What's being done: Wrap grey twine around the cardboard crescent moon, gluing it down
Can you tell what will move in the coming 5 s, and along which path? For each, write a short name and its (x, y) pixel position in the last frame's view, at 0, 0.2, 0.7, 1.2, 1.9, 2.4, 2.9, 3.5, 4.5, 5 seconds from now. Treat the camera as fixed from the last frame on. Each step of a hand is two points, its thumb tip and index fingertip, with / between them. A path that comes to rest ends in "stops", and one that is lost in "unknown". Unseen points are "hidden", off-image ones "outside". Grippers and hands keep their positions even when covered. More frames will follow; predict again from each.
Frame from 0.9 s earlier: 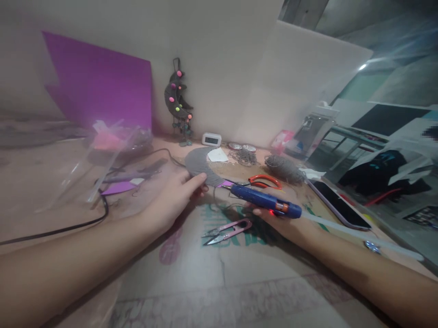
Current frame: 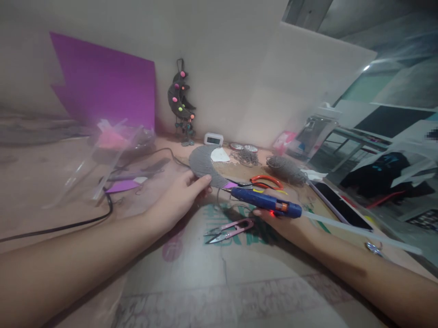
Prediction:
grey twine-wrapped crescent moon: (201, 164) (201, 164) (201, 163) (200, 163) (200, 161) (199, 157) (193, 158) (193, 158) (189, 156) (170, 161)
blue hot glue gun: (265, 200) (264, 200) (264, 199) (267, 195) (273, 180) (287, 166) (252, 154) (232, 148) (239, 145) (239, 145)
strand of grey twine: (218, 199) (218, 199) (218, 199) (218, 199) hidden hidden hidden hidden (229, 186) (233, 212)
left hand: (212, 176)/(209, 187) (212, 177)/(209, 188) (213, 177)/(209, 188) (212, 175)/(207, 186) (215, 176)/(207, 186) (214, 174)/(207, 183) (205, 172)/(199, 184) (208, 168)/(201, 181) (217, 169)/(210, 175) (211, 178)/(207, 179)
right hand: (254, 207)/(260, 209) (253, 207)/(261, 209) (253, 206)/(258, 209) (255, 202)/(254, 198) (263, 185)/(264, 199) (276, 173)/(272, 174) unknown

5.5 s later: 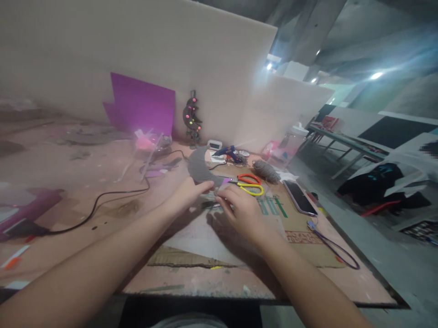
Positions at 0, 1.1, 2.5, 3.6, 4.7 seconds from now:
grey twine-wrapped crescent moon: (198, 168) (202, 165) (208, 167) (212, 166) (210, 163)
strand of grey twine: (216, 193) (231, 182) (229, 184) (230, 183) (228, 188)
left hand: (214, 182)/(214, 181) (214, 183)/(214, 177) (215, 179)/(208, 157) (220, 194)/(219, 179) (218, 186)/(215, 175)
right hand: (219, 198)/(215, 199) (241, 180)/(236, 180) (234, 178)/(226, 184) (235, 182)/(235, 188) (229, 185)/(229, 196)

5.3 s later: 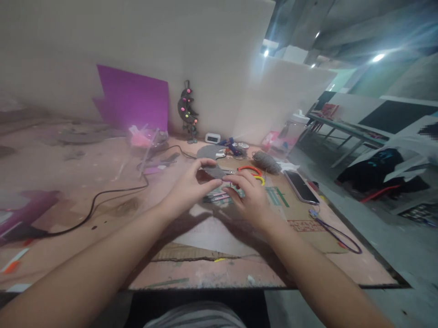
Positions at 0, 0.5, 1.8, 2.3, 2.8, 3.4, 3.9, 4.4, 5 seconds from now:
grey twine-wrapped crescent moon: (208, 161) (209, 161) (205, 157) (195, 153) (192, 157) (204, 164) (206, 162) stops
strand of grey twine: hidden hidden (254, 173) (260, 171) (250, 175) (238, 179) (226, 183) stops
left hand: (220, 180)/(214, 166) (221, 184)/(215, 169) (216, 178)/(211, 167) (208, 172)/(203, 161) (204, 174)/(200, 166) (208, 171)/(208, 172) (206, 170)/(205, 169) (210, 171)/(210, 164) (210, 173)/(211, 167)
right hand: (227, 186)/(223, 181) (228, 185)/(223, 181) (296, 148)/(291, 159) (318, 153)/(315, 159) (310, 159)/(302, 169) (255, 163)/(254, 167) (238, 175)/(238, 180) (239, 172)/(240, 179) (241, 170)/(240, 175)

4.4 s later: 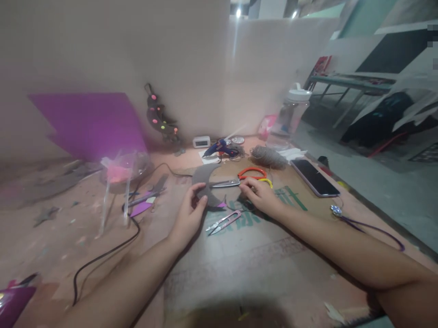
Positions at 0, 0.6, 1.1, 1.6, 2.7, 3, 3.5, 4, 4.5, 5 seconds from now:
left hand: (206, 195)/(204, 185) (207, 197)/(207, 187) (207, 199)/(210, 197) unknown
right hand: (240, 186)/(244, 193) (242, 182)/(243, 186) (242, 181)/(244, 186) (247, 183)/(249, 188) (224, 203)/(225, 208) (223, 205)/(224, 209) (231, 195)/(242, 209) (229, 196)/(237, 203) (224, 204)/(228, 212) (223, 201)/(228, 211)

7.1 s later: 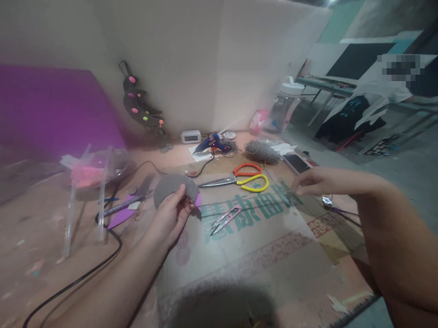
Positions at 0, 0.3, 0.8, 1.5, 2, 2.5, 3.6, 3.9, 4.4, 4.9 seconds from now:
blue hot glue gun: (208, 143) (208, 143) (208, 143) (208, 144) (207, 131) (246, 157) (233, 204) stops
left hand: (188, 185)/(189, 190) (189, 189)/(191, 202) (193, 188)/(195, 205) stops
right hand: (296, 197)/(295, 199) (287, 189)/(276, 188) unknown

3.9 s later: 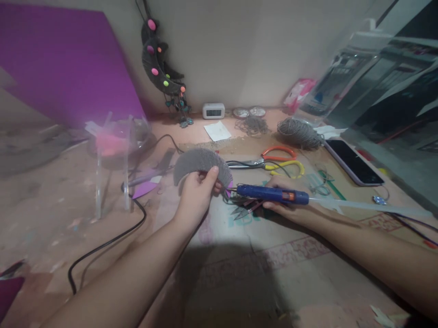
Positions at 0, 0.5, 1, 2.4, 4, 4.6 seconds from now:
blue hot glue gun: (270, 193) (270, 194) (270, 194) (271, 193) (275, 183) (281, 181)
right hand: (260, 202)/(265, 198) (258, 201)/(267, 198) (260, 202)/(266, 198) (259, 199)/(268, 198) (264, 188)/(265, 187) (267, 187)/(267, 186)

